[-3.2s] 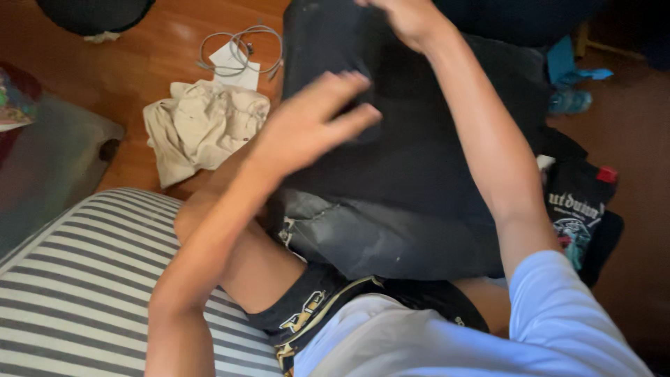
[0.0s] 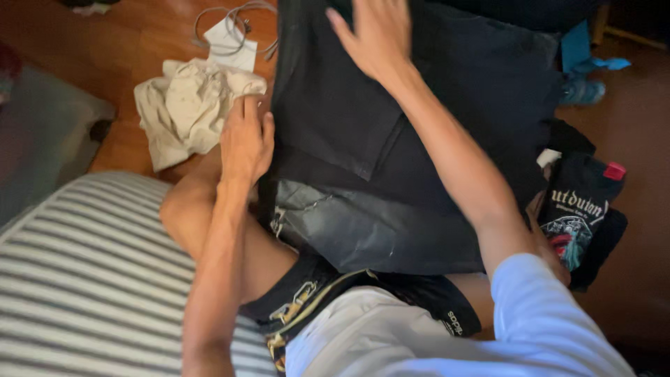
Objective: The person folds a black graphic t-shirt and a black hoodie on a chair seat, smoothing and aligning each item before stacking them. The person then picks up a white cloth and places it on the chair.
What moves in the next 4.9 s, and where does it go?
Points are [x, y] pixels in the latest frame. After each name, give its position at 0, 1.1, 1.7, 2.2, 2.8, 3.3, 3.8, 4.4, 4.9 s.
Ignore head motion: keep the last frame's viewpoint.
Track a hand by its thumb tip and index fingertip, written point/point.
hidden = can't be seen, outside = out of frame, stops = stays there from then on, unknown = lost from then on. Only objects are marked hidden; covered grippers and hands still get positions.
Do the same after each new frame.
black t-shirt with white lettering: [403, 110] [396, 113] [403, 112] [427, 129] [406, 138] [454, 143] [506, 146] [448, 137] [428, 131]
left hand: [266, 113]/[259, 99] [301, 15]/[288, 8] [268, 114]/[256, 127] [374, 73]/[361, 61] [546, 109]/[554, 90] [545, 90]/[547, 83] unknown

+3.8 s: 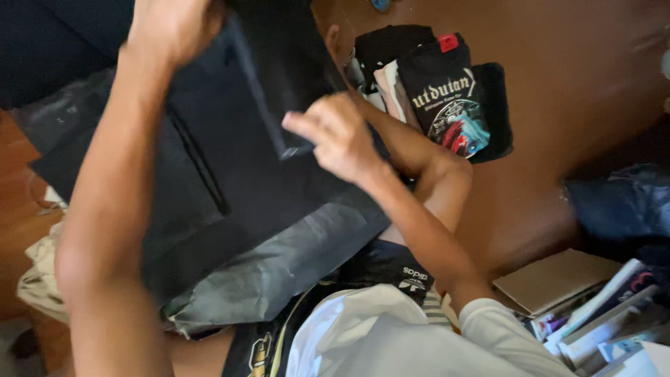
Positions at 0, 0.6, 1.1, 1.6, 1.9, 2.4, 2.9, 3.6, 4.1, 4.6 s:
black t-shirt with white lettering: [225, 147] [230, 150] [227, 151] [229, 150] [233, 144] [230, 148] [227, 151] [227, 139] [229, 131] [211, 144]
right hand: [308, 136]/[288, 119] [363, 107]/[369, 93] [361, 110]/[362, 98] [376, 106]/[383, 94] [320, 159]/[314, 141] [297, 176]/[292, 168] [331, 141]/[341, 120] [359, 103]/[371, 96] [225, 249]/[203, 216] [204, 296]/[207, 255]

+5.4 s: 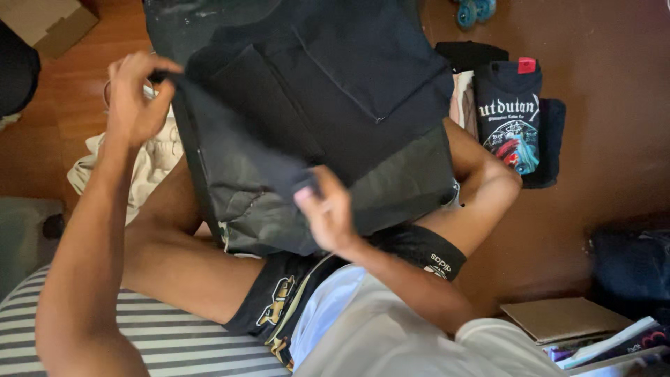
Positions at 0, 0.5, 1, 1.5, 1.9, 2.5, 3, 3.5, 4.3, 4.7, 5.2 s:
black t-shirt with white lettering: [319, 89] [331, 93] [333, 94] [330, 94] [333, 91] [332, 83] [327, 85] [327, 85] [329, 118] [310, 115] [309, 106]
left hand: [168, 86]/[174, 79] [258, 31]/[247, 4] [262, 27]/[252, 11] [255, 24]/[239, 7] [236, 29]/[225, 36] [287, 70]/[271, 32] [284, 66]/[266, 28] [290, 39]/[277, 21] outside [296, 34]/[310, 20] [276, 44]/[288, 35]
right hand: [302, 194]/[299, 182] [374, 150]/[389, 134] [375, 143]/[382, 141] [351, 154]/[362, 129] [305, 179]/[316, 134] [273, 180]/[274, 129] [276, 181]/[275, 137] [323, 155]/[325, 130] [439, 80]/[456, 65] [370, 155]/[367, 133] [348, 168]/[346, 147]

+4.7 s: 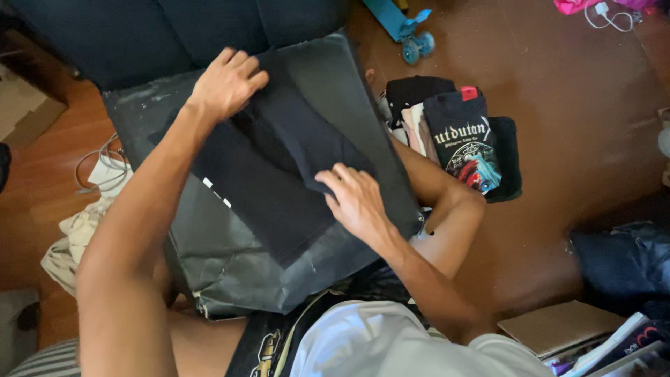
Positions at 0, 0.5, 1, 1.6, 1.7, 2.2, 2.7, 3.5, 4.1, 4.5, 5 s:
black t-shirt with white lettering: [272, 162] [270, 155] [262, 155] [268, 148] [269, 145] [261, 158] [267, 170] [257, 161] [255, 149] [254, 157] [263, 186]
left hand: [249, 93]/[260, 80] [231, 104]/[241, 96] [291, 104]/[288, 76] [291, 102]/[283, 69] [290, 104]/[281, 70] [282, 164]/[286, 149] [296, 280]/[288, 238] [247, 267]/[258, 238] [257, 245]/[264, 224] [254, 256]/[264, 236] [268, 275]/[269, 257]
right hand: [327, 196]/[320, 177] [309, 211]/[303, 192] [302, 187]/[318, 146] [293, 204]/[278, 161] [284, 207]/[269, 164] [270, 226]/[265, 191] [314, 266]/[296, 230] [274, 266]/[263, 228] [291, 246]/[276, 222] [305, 243]/[283, 226] [311, 266]/[292, 241]

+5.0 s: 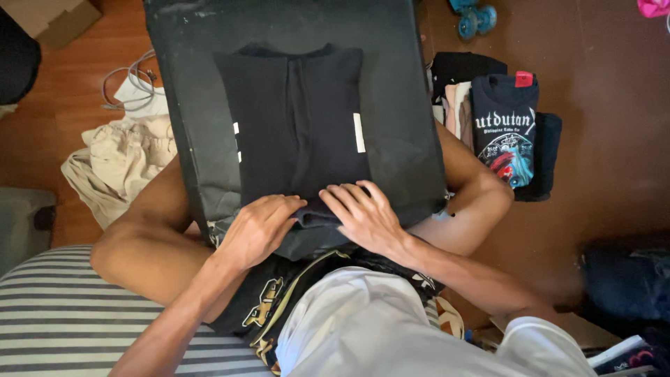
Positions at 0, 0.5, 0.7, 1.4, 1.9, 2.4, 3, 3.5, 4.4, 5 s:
black t-shirt with white lettering: [298, 131] [299, 129] [300, 132] [292, 116] [299, 99] [281, 75] [278, 73] [281, 74] [281, 77] [287, 80]
left hand: [295, 221]/[299, 203] [273, 231]/[299, 200] [269, 238]/[297, 206] [249, 182]/[265, 170] [271, 152]/[261, 112] [245, 87]/[233, 85] [232, 78]/[191, 62] [245, 36]/[228, 33] [258, 50]/[258, 33] [299, 101]/[282, 47]
right hand: [337, 221]/[324, 191] [346, 204]/[328, 191] [350, 212]/[324, 200] [363, 167]/[344, 156] [359, 69]/[333, 53] [349, 63]/[357, 28] [336, 37]/[358, 10] unknown

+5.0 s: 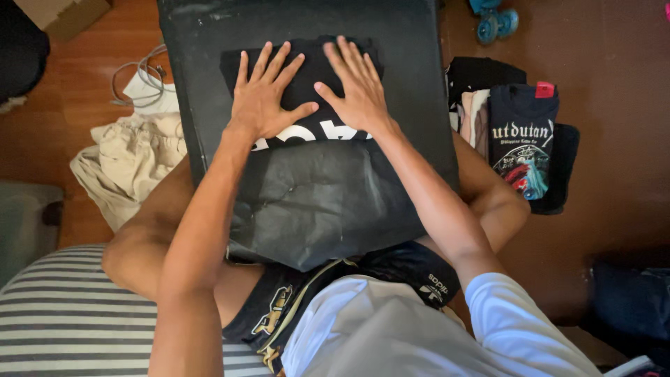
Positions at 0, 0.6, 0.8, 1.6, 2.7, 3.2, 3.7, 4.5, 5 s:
black t-shirt with white lettering: [304, 92] [304, 92] [304, 92] [304, 114] [320, 123] [328, 119] [316, 117] [312, 120] [328, 160]
left hand: [316, 111]/[300, 58] [317, 116]/[312, 63] [311, 99]/[294, 45] [284, 83]/[258, 69] [308, 84]/[282, 82] [342, 121]/[334, 84] [340, 135]/[334, 86] [308, 180]/[313, 140] [316, 174]/[313, 143]
right hand: [318, 89]/[330, 47] [315, 89]/[323, 47] [316, 83]/[324, 44] [322, 69]/[330, 57] [353, 109]/[387, 87] [364, 109]/[393, 77] [326, 126]/[343, 83] [340, 166]/[329, 133] [360, 164]/[355, 141]

